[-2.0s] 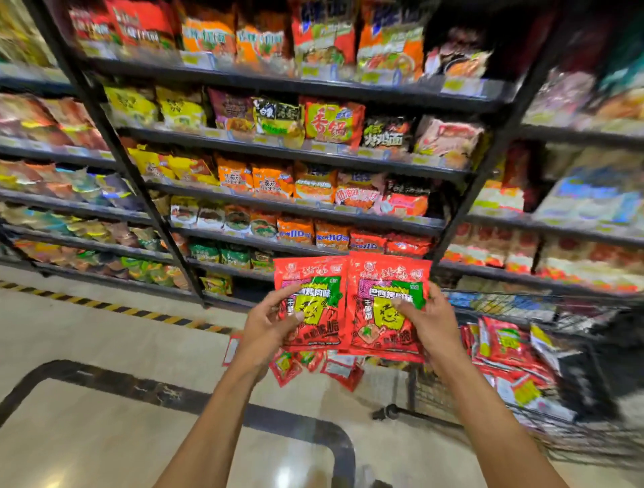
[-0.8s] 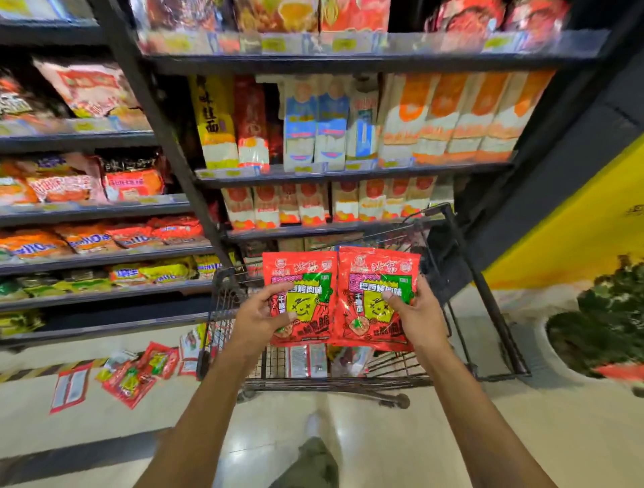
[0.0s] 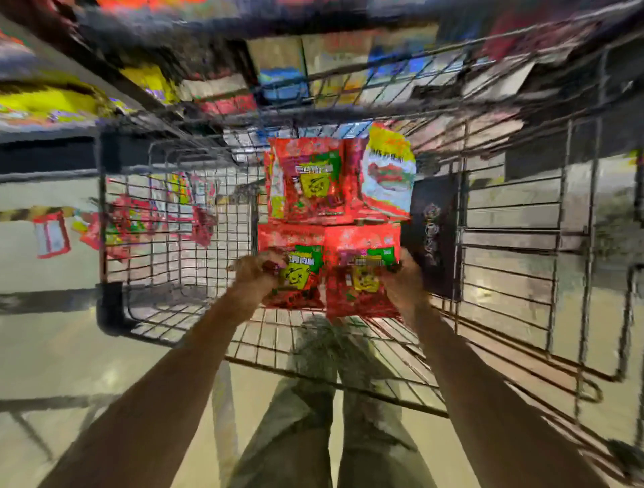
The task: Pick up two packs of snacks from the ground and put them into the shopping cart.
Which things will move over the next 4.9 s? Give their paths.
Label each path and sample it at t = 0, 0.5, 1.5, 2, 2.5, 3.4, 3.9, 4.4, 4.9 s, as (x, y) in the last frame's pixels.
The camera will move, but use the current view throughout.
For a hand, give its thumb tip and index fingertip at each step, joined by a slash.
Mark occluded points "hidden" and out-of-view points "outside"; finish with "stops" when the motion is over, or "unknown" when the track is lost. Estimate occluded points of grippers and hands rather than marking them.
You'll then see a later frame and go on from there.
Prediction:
red snack pack with yellow cartoon: (106, 233) (106, 233) (106, 233) (106, 233) (106, 233) (106, 233) (106, 233) (106, 233) (109, 247)
left hand: (284, 292)/(287, 271) (293, 268)/(293, 262) unknown
right hand: (367, 272)/(380, 260) (367, 257)/(383, 242) unknown

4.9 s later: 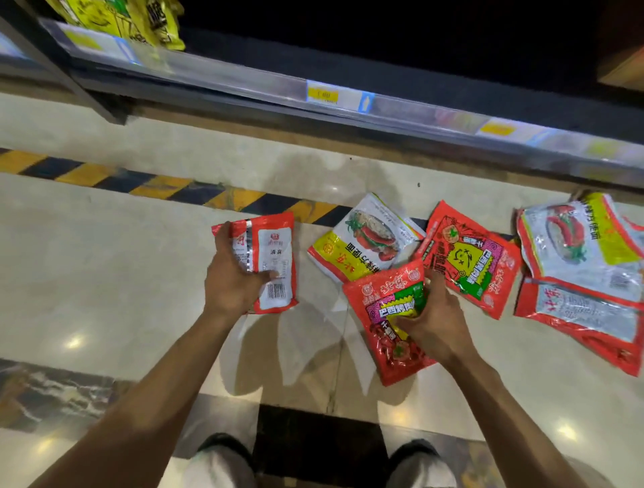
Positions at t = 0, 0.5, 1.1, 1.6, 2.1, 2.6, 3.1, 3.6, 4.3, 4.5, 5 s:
red snack pack with white label panels: (258, 264) (169, 230) hidden hidden hidden hidden hidden hidden hidden hidden hidden
red snack pack with yellow cartoon: (395, 320) (500, 319) hidden hidden hidden hidden hidden hidden hidden hidden hidden
left hand: (280, 273)/(238, 228) (156, 273)/(116, 126) unknown
right hand: (390, 321)/(415, 278) (518, 328)/(544, 245) unknown

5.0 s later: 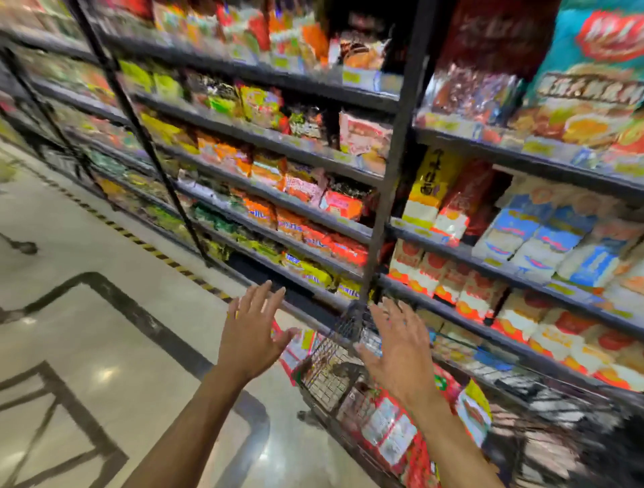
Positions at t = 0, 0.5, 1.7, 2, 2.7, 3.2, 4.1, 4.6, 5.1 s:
white and yellow noodle pack: (244, 318) (244, 318) (244, 318) (244, 318) (242, 323) (219, 295) (136, 242) (192, 323) (357, 445)
red snack pack with yellow cartoon: (269, 334) (269, 334) (269, 334) (269, 334) (261, 336) (253, 305) (185, 265) (254, 388) outside
left hand: (296, 327)/(282, 293) (106, 314)/(99, 283) (219, 279)/(223, 267) (235, 307)/(238, 298) (238, 319)/(242, 313) (218, 292)/(220, 287) (133, 238)/(143, 218) (192, 316)/(207, 291) (351, 430)/(364, 403)
right hand: (357, 343)/(372, 308) (182, 305)/(207, 269) (241, 278)/(255, 274) (256, 316)/(266, 311) (260, 333)/(269, 329) (253, 301)/(259, 297) (182, 254)/(203, 244) (253, 376)/(290, 368) outside

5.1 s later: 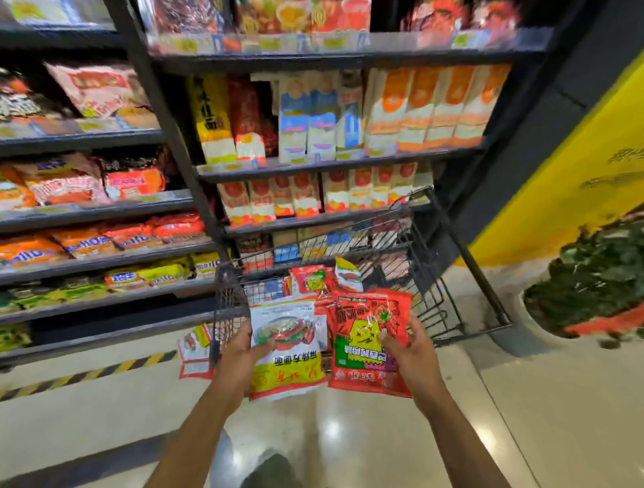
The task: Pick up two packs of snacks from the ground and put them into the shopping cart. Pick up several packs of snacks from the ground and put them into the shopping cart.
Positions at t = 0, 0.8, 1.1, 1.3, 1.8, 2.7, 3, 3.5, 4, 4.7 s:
white and yellow noodle pack: (288, 347) (314, 314) (315, 327) (317, 323) (311, 329) stops
red snack pack with yellow cartoon: (370, 341) (356, 319) (352, 329) (351, 320) stops
left hand: (276, 342)/(273, 318) (310, 321)/(303, 316) (315, 326)/(304, 329) (308, 320)/(299, 318) (318, 258)/(294, 241) outside outside (46, 360)/(33, 339) (143, 349)/(142, 332) (192, 348)/(189, 334)
right hand: (381, 336)/(386, 320) (362, 308)/(363, 304) (355, 314)/(361, 312) (354, 300)/(360, 297) (358, 250)/(358, 230) (157, 419)/(166, 350) (95, 436)/(104, 371) (87, 344)/(105, 313) (165, 346)/(178, 328) (198, 360)/(205, 344)

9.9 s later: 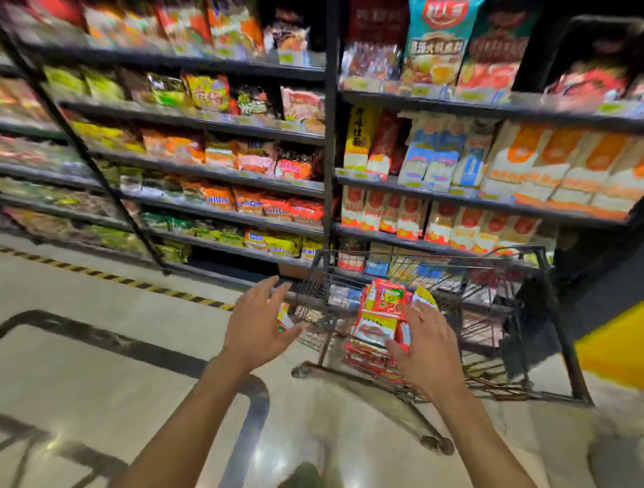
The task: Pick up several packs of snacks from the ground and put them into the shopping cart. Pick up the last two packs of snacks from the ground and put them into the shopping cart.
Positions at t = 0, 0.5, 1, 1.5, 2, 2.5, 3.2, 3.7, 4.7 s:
white and yellow pack with red trim: (286, 318) (286, 318) (286, 318) (286, 318) (286, 318) (290, 317) (273, 320) (247, 273) (259, 244)
red snack pack with yellow cartoon: (278, 338) (278, 338) (278, 338) (278, 338) (278, 338) (275, 335) (276, 347) (253, 306) (269, 298)
left hand: (307, 319)/(287, 284) (133, 329)/(126, 292) (159, 288)/(161, 264) (230, 230)/(239, 218) (258, 269)/(267, 264) (284, 314)/(290, 310) (270, 319)/(278, 313) (242, 273)/(250, 269) (252, 240)/(268, 233)
right hand: (384, 338)/(402, 307) (224, 327)/(246, 295) (203, 293)/(227, 274) (248, 245)/(267, 241) (263, 277)/(276, 279) (276, 329)/(284, 326) (274, 337)/(282, 336) (251, 292)/(258, 295) (253, 276)/(264, 280)

